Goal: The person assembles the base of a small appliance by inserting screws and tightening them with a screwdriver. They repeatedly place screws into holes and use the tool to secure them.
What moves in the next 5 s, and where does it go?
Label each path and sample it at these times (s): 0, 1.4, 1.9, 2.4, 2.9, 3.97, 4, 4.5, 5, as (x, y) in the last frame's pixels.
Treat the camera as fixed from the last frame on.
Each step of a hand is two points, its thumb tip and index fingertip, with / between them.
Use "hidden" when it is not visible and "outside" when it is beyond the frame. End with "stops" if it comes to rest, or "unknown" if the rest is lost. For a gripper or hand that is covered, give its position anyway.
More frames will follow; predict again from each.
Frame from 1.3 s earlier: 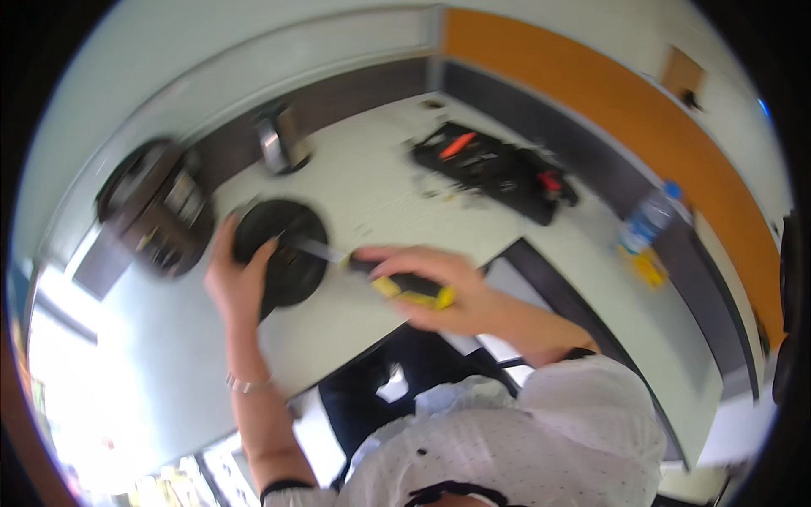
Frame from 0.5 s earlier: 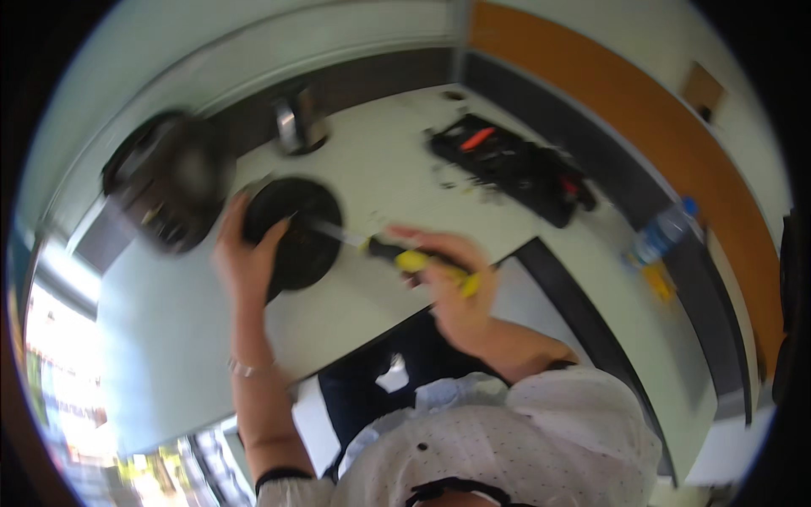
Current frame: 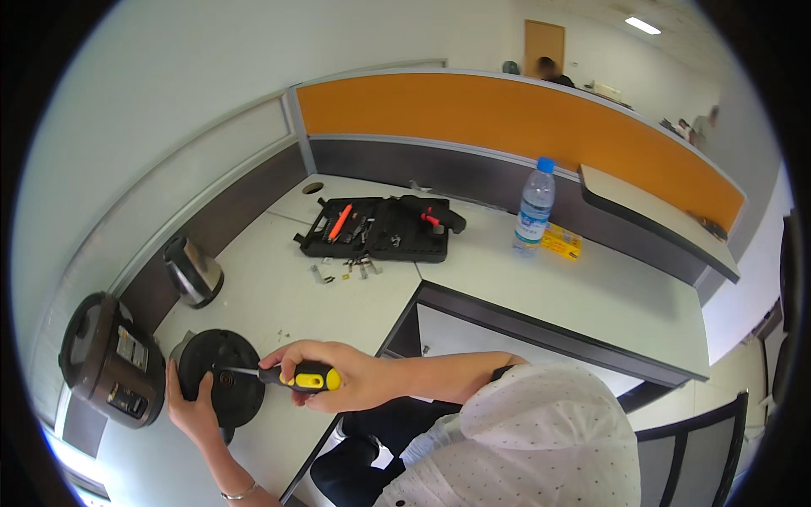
black and yellow screwdriver: (286, 375) (277, 381) (290, 366) (292, 356) (306, 313) (298, 304) stops
left hand: (201, 379)/(171, 360) (209, 372)/(175, 362) (210, 374)/(176, 363) (209, 374)/(175, 363) (210, 376)/(176, 364) (211, 376)/(176, 363) (211, 376)/(176, 363) (221, 388)/(179, 372) (224, 397)/(174, 383)
right hand: (310, 405)/(291, 384) (322, 393)/(297, 377) (323, 364)/(303, 351) (330, 339)/(311, 335) (343, 326)/(323, 308) (311, 322)/(299, 301) (307, 322)/(296, 299) (252, 373)/(242, 343) (250, 373)/(241, 349)

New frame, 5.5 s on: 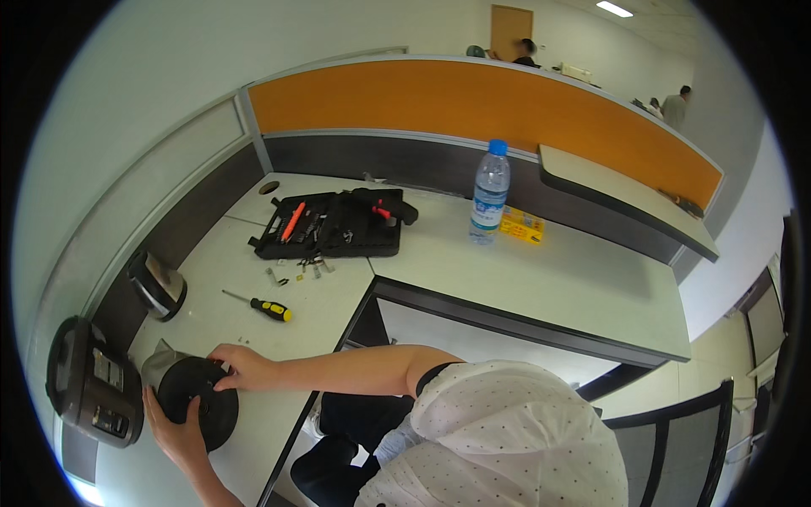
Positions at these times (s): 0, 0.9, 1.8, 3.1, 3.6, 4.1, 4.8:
left hand: (189, 400)/(148, 383) (180, 387)/(143, 380) (170, 404)/(137, 404) (205, 432)/(195, 439) (207, 429)/(158, 434) (188, 416)/(150, 410) (191, 420)/(154, 413)
right hand: (220, 390)/(209, 364) (218, 388)/(210, 368) (209, 393)/(196, 368) (163, 402)/(148, 398) (173, 402)/(162, 398) (172, 353)/(163, 348) (209, 390)/(184, 357)

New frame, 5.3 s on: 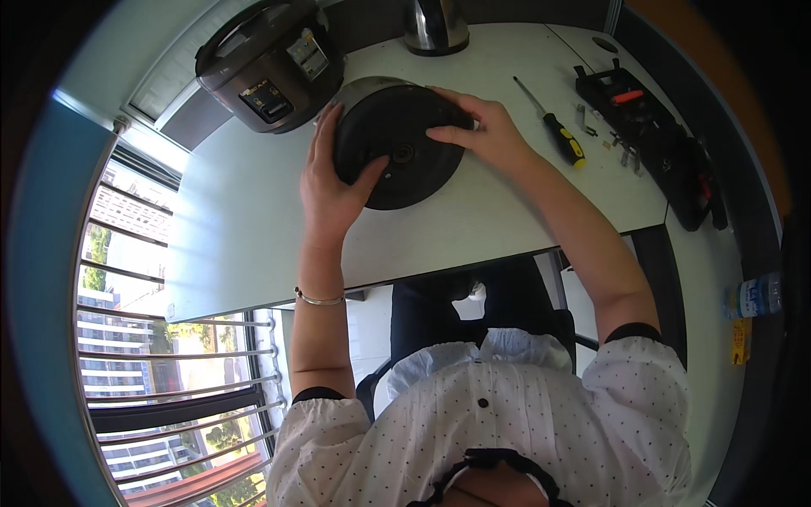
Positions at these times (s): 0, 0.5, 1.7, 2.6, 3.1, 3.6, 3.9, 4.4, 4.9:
steel kettle with black round base: (399, 143) (399, 141) (389, 137) (395, 136) (390, 140) (397, 136) (392, 136) (388, 133) (389, 126)
small silver screw: hidden (508, 133) (505, 132) (421, 134) hidden hidden hidden hidden hidden
left hand: (380, 160)/(340, 110) (381, 154)/(343, 109) (367, 142)/(332, 99) (375, 145)/(337, 103) (357, 149)/(328, 105) (383, 147)/(341, 102) (386, 147)/(338, 100) (378, 140)/(334, 91) (380, 127)/(337, 86)
right hand: (430, 136)/(427, 94) (518, 114)/(514, 104) (515, 131)/(510, 129) (430, 142)/(426, 135) (464, 115)/(462, 109) (436, 138)/(459, 79) (422, 113)/(442, 76) (412, 104)/(437, 79) (410, 89)/(436, 69)

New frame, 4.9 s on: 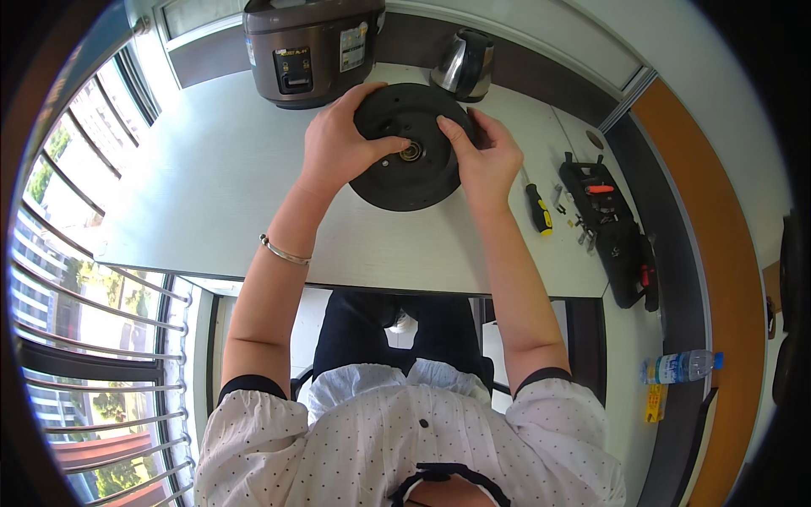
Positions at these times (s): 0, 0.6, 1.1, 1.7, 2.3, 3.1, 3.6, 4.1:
small silver screw: hidden hidden hidden hidden (484, 154) (444, 168) (413, 142) (403, 137)
left hand: (403, 143)/(382, 89) (381, 131)/(364, 94) (393, 128)/(370, 87) (391, 144)/(374, 96) (388, 145)/(366, 101) (380, 137)/(351, 100) (388, 144)/(360, 104) (396, 148)/(367, 106)
right hand: (442, 122)/(467, 114) (437, 123)/(465, 114) (437, 120)/(467, 112) (438, 129)/(466, 115) (491, 154)/(497, 143) (447, 176)/(444, 166) (417, 149)/(418, 142) (408, 142)/(408, 134)

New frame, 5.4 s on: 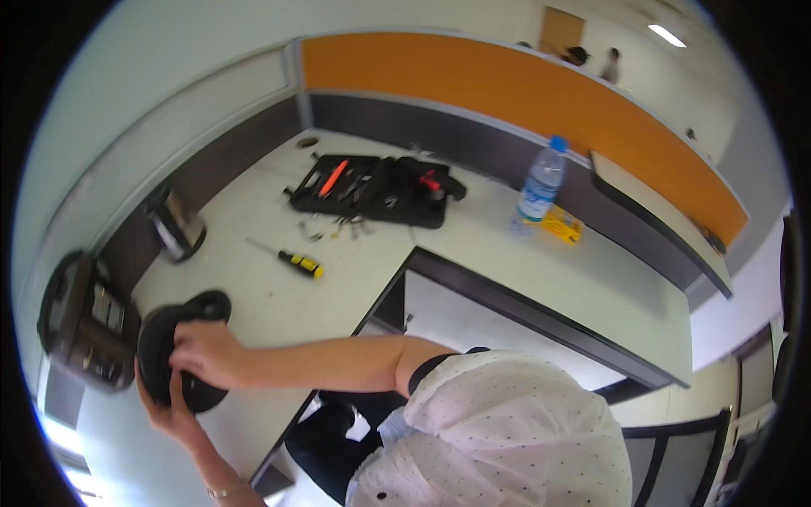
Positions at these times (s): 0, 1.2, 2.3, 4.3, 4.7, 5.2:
steel kettle with black round base: (182, 355) (189, 349) (192, 350) (187, 355) (181, 338) (177, 335)
small silver screw: hidden (186, 345) (189, 349) (175, 355) (170, 330) (164, 327)
left hand: (169, 372)/(140, 361) (189, 357)/(151, 348) (192, 355)/(152, 348) (179, 363)/(145, 351) (168, 344)/(138, 337) (163, 340)/(134, 334)
right hand: (180, 368)/(179, 364) (190, 345)/(189, 339) (197, 347)/(189, 345) (180, 351)/(164, 302) (169, 332)/(157, 277) (165, 325)/(149, 274)

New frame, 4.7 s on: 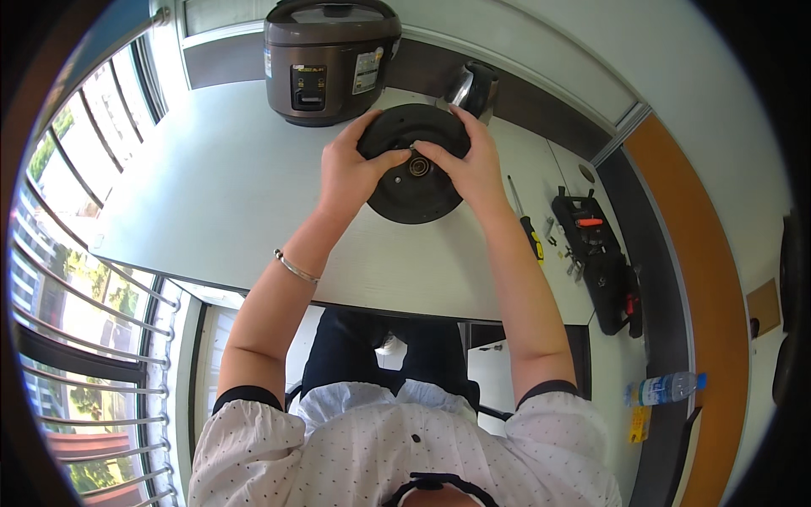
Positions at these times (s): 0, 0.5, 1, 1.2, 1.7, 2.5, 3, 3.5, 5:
steel kettle with black round base: (416, 164) (415, 158) (403, 150) (390, 149) (391, 150) (420, 166) (424, 169) hidden (433, 190)
black and yellow screwdriver: (525, 221) (525, 221) (525, 221) (525, 221) (513, 227) (492, 258) (481, 262) (481, 262) (486, 303)
small silver screw: (412, 147) (413, 140) (395, 130) (398, 133) (405, 139) (418, 151) (422, 156) hidden (440, 195)
left hand: (405, 153)/(382, 115) (403, 145)/(380, 109) (389, 132)/(373, 103) (370, 130)/(357, 103) (373, 132)/(357, 102) (407, 159)/(387, 117) (412, 163)/(391, 120) unknown
right hand: (417, 149)/(450, 111) (418, 141)/(453, 102) (450, 138)/(480, 108) (517, 202)/(501, 181) (521, 232)/(512, 216) (476, 288)/(500, 272) (462, 287)/(485, 275) (461, 285)/(484, 272) (459, 319)/(487, 298)

